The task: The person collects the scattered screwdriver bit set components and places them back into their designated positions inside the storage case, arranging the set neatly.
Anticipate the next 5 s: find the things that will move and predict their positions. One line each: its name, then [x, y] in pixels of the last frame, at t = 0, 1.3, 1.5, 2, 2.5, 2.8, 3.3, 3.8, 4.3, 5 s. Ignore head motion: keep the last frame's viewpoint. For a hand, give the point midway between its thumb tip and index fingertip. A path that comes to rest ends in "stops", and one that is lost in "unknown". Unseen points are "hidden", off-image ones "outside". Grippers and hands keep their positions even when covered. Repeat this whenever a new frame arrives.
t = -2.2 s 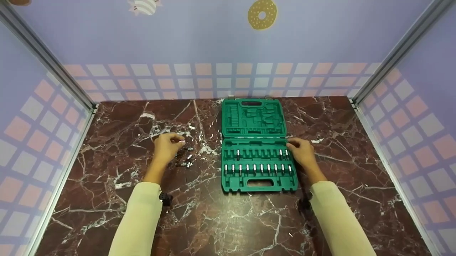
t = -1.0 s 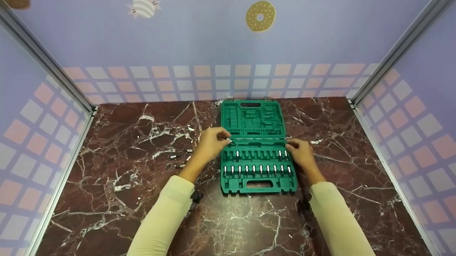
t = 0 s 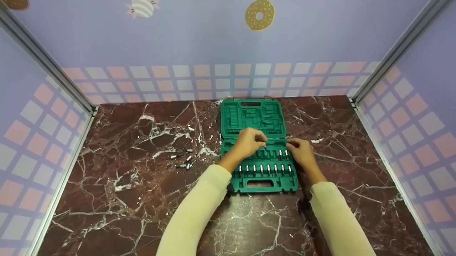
silver and black socket bit: [264, 144] [275, 152] stops
left hand: [264, 140] [274, 147] [273, 146] [272, 145] [271, 145] [271, 145] [270, 144] [256, 140] [236, 138] [205, 143]

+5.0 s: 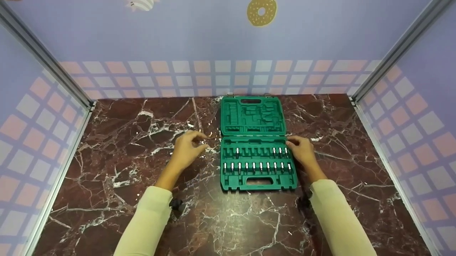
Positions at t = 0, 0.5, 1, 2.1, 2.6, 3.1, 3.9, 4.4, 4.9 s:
silver and black socket bit: [172, 154] [172, 154] [172, 154] [171, 152] [175, 148] [189, 144] [215, 142] [236, 141] [255, 143]
left hand: [205, 139] [184, 142] [171, 147] [171, 149] [176, 145] [189, 142] [215, 138] [238, 138] [255, 140]

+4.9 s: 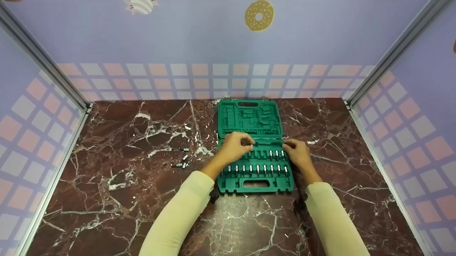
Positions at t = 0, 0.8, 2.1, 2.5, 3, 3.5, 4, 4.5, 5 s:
silver and black socket bit: [252, 146] [264, 151] stops
left hand: [252, 143] [265, 148] [264, 144] [264, 145] [263, 145] [252, 141] [233, 139] [210, 140] [190, 141]

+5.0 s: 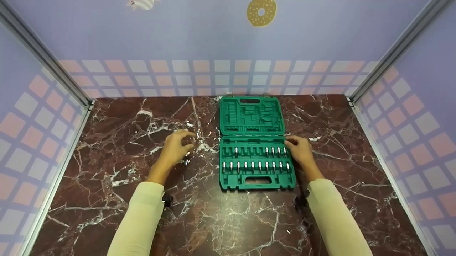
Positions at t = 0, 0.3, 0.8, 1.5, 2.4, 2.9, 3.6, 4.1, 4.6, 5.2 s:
silver and black socket bit: [187, 146] [187, 146] [188, 146] [188, 146] [201, 140] [217, 139] [243, 140] [253, 143] [260, 147] [261, 149]
left hand: [192, 138] [187, 140] [186, 142] [187, 144] [201, 137] [216, 136] [244, 138] [253, 140] [259, 144] [261, 145]

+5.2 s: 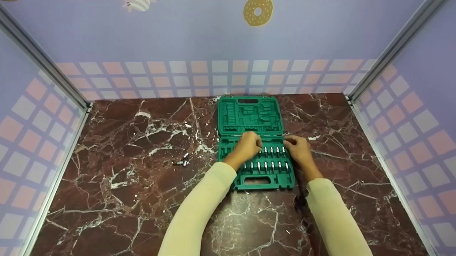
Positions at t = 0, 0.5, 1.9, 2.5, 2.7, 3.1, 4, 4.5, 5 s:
left hand: [259, 145] [258, 143] [250, 138] [232, 136] [222, 137] [207, 137] [187, 148] stops

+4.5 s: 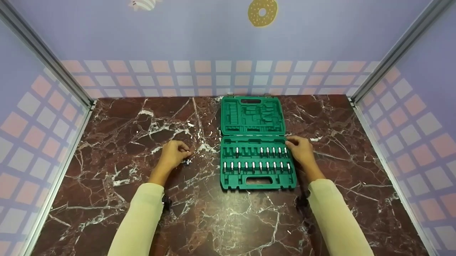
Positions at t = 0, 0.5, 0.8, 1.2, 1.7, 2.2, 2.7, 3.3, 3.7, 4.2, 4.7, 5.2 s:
silver and black socket bit: [189, 153] [187, 151] [187, 148] [193, 144] [206, 143] [227, 145] [242, 143] [253, 145] [256, 147] stops
left hand: [188, 149] [186, 148] [186, 144] [192, 142] [205, 140] [226, 142] [242, 140] [252, 142] stops

